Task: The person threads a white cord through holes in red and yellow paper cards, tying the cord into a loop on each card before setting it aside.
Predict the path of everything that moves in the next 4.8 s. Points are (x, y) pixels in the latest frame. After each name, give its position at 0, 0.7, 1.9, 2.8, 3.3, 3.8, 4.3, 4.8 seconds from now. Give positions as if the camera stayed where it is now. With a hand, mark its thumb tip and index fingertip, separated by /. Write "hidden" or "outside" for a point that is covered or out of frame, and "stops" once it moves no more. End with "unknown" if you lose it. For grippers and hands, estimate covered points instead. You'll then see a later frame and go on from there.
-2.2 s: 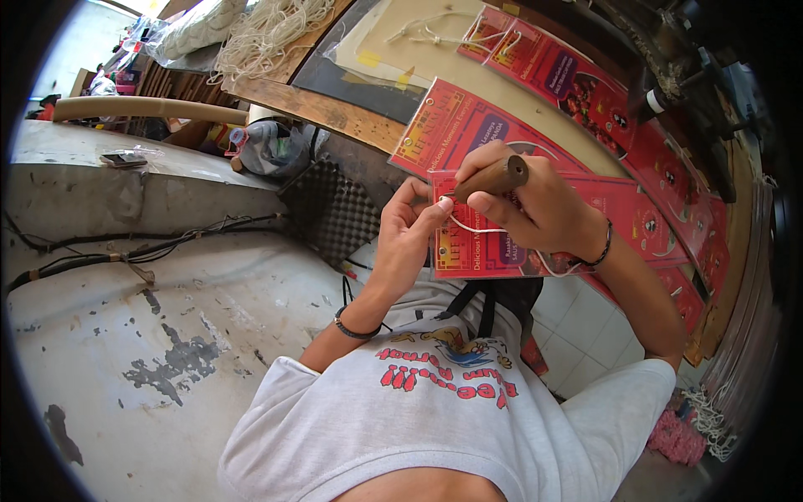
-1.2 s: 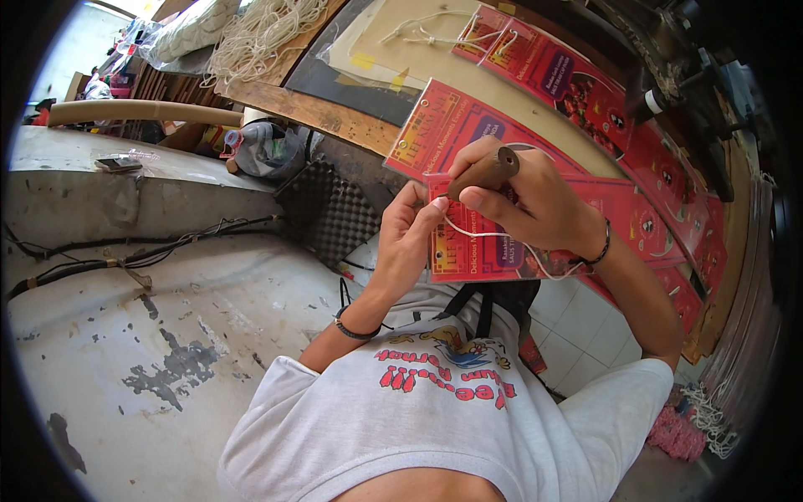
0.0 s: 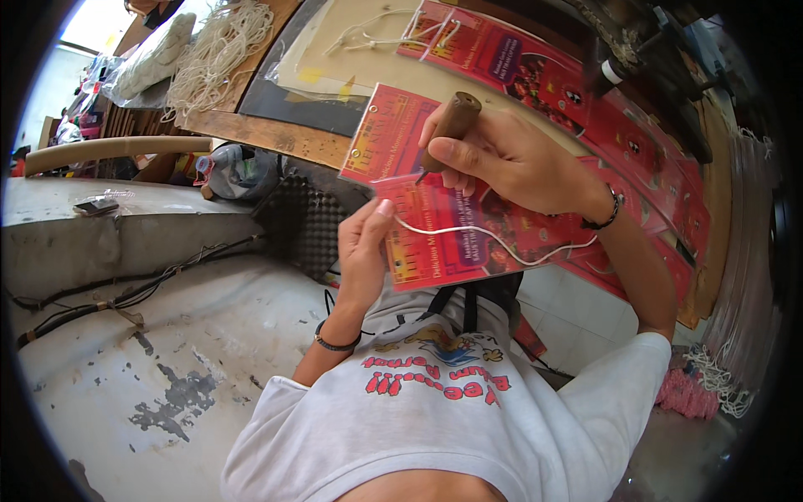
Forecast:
long red and yellow card: (517, 228) (506, 215) (508, 211) (518, 212) (516, 211) (515, 208) (490, 225) (492, 227)
white cord: (511, 252) (511, 243) (510, 246) (514, 254) (514, 256) (517, 247) (490, 220) (489, 218)
wooden-handled awl: (449, 132) (476, 99) (559, 30) hidden hidden (736, 104) (462, 136) (452, 147)
left hand: (380, 201)/(405, 202) (369, 192)/(401, 191) (368, 189)/(403, 195) (362, 206)/(379, 207) (353, 190)/(383, 190) (367, 185)/(399, 201) (368, 200)/(386, 194) (372, 198)/(386, 192)
right hand: (437, 141)/(439, 159) (466, 103)/(452, 114) (582, 13)/(539, 19) unknown

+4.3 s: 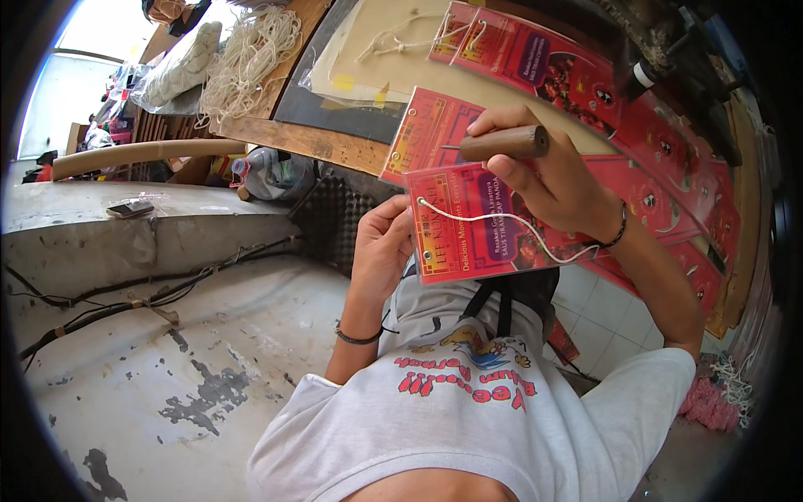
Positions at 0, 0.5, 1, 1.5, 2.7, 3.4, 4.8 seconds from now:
white cord: (527, 226) (527, 224) (528, 225) (529, 211) (513, 207) (500, 211) (455, 207)
wooden-handled awl: (499, 144) (490, 156) (486, 159) (491, 143) (492, 161) (491, 163) (485, 160)
left hand: (407, 205)/(424, 199) (410, 204)/(424, 197) (394, 196)/(425, 198) (415, 196)/(428, 182) (421, 202)/(437, 193) (416, 211)/(423, 209) (355, 199)/(359, 205)
right hand: (488, 164)/(477, 152) (478, 180)/(465, 165) (476, 183)/(465, 170) (482, 165)/(472, 151) (476, 177)/(471, 164) (474, 182)/(463, 170) (474, 180)/(467, 169)

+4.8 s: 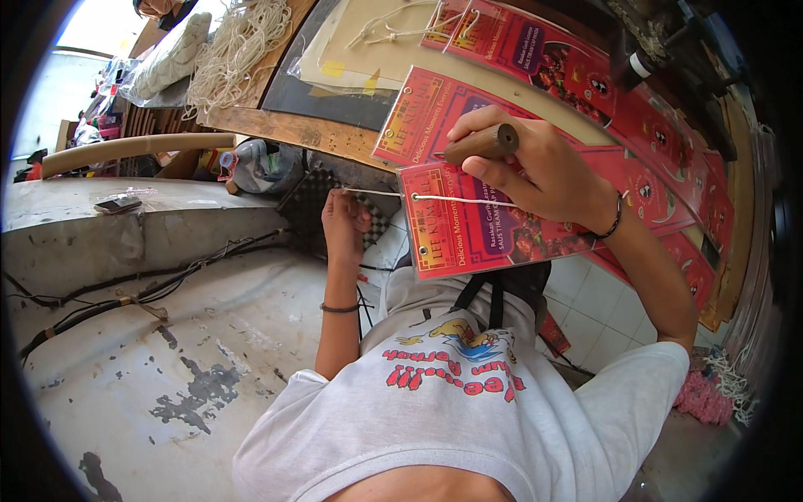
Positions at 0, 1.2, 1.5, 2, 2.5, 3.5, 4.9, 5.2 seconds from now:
long red and yellow card: (529, 228) (538, 215) (524, 199) (551, 206) (550, 203) (558, 179) (577, 174) (590, 175)
white cord: (445, 198) (450, 170) (445, 139) (459, 138) (481, 125) (457, 105) (466, 145) (474, 117)
wooden-handled awl: (479, 146) (483, 133) (479, 118) (475, 96) (485, 93) stops
left hand: (344, 190)/(348, 196) (413, 222)/(418, 226) (422, 197)/(418, 191) (476, 229)/(432, 177) (485, 227)/(468, 173) (488, 228)/(461, 169) (464, 208)/(457, 202) (443, 197)/(440, 198)
right hand: (467, 168)/(459, 157) (471, 152)/(466, 131) (480, 141)/(460, 107) (484, 127)/(473, 94) (505, 128)/(505, 112) (504, 166)/(510, 156) (470, 155)/(469, 137) (484, 120)/(482, 112)

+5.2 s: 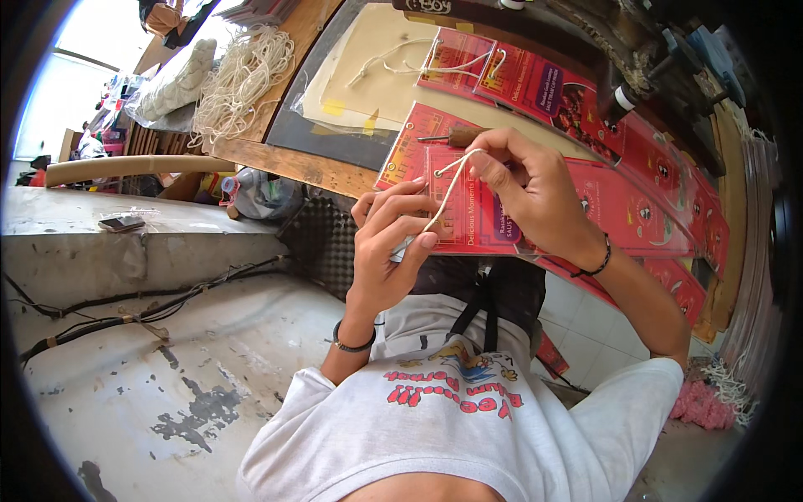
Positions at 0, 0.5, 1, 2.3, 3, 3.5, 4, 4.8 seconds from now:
long red and yellow card: (577, 207) (580, 215) (577, 215) (569, 225) (570, 218) stops
white cord: (467, 157) (469, 143) (484, 149) (489, 170) (487, 167) (484, 154) stops
left hand: (438, 233)/(436, 233) (458, 239)/(454, 229) (442, 240)/(435, 234) (445, 278)/(435, 286) (456, 279)/(457, 278) (440, 250)/(451, 236) (442, 244)/(431, 224) (433, 244)/(432, 228)
right hand: (476, 161)/(474, 151) (456, 237)/(464, 216) (454, 257)/(441, 238) (460, 252)/(450, 241) (466, 254)/(451, 243) (457, 251)/(452, 236) (462, 250)/(449, 240) (458, 255)/(437, 248)

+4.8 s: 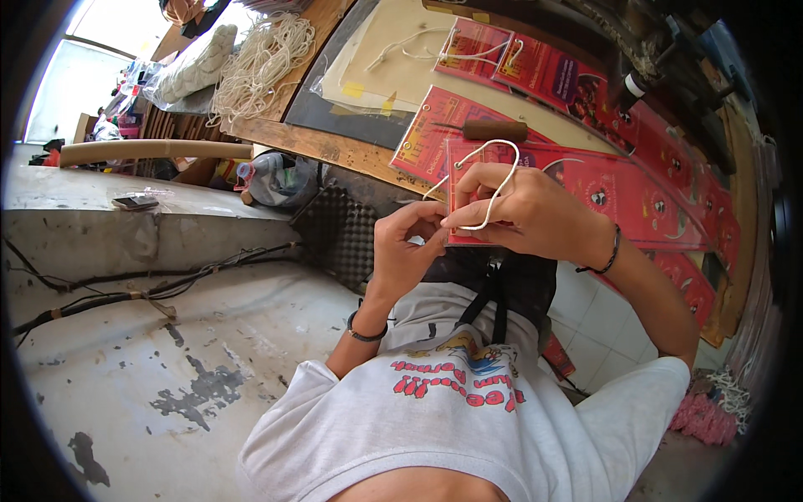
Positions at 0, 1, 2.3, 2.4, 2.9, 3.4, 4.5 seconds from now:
white cord: (497, 142) (455, 191) (458, 202) (457, 201) (456, 199) (459, 199) (444, 191)
left hand: (445, 228)/(445, 211) (440, 234)/(439, 232) (457, 231)/(440, 191) (454, 230)/(449, 212) (436, 230)/(446, 241) (450, 229)/(452, 233) (456, 197)/(442, 193)
right hand: (470, 236)/(450, 227) (466, 230)/(458, 217) (472, 199)/(460, 182) (472, 198)/(461, 180) (471, 198)/(462, 181) (470, 201)/(456, 164) (459, 223)/(448, 177)

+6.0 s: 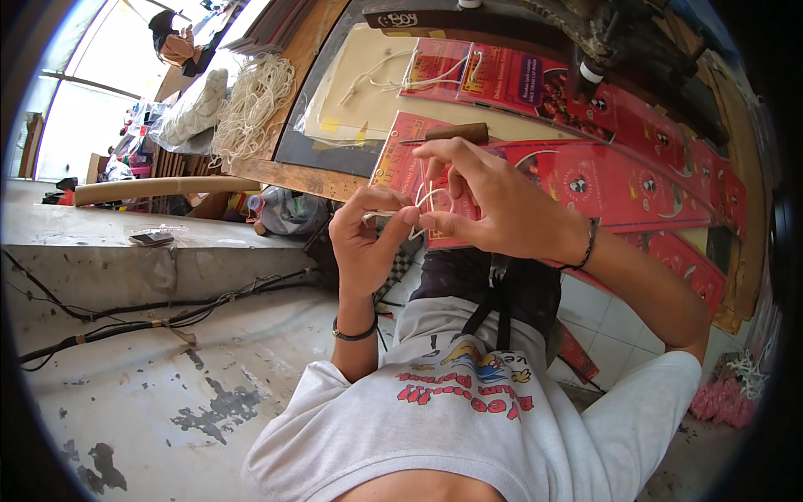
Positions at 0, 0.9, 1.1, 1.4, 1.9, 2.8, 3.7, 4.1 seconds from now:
white cord: (427, 198) (423, 212) (420, 207) (414, 212) (415, 217) (420, 210) stops
left hand: (416, 212)/(403, 210) (374, 196)/(365, 197) (373, 196)/(368, 202) (386, 203)/(379, 206) (378, 194)/(365, 197) (398, 203)/(387, 200) (390, 188)/(388, 178) (408, 194)/(404, 193)
right hand: (427, 215)/(423, 158) (452, 222)/(453, 217) (451, 203)/(449, 201) (439, 223)/(440, 212) (445, 237)/(455, 229) (439, 216)/(435, 197) (444, 203)/(439, 189) (437, 212)/(434, 201)

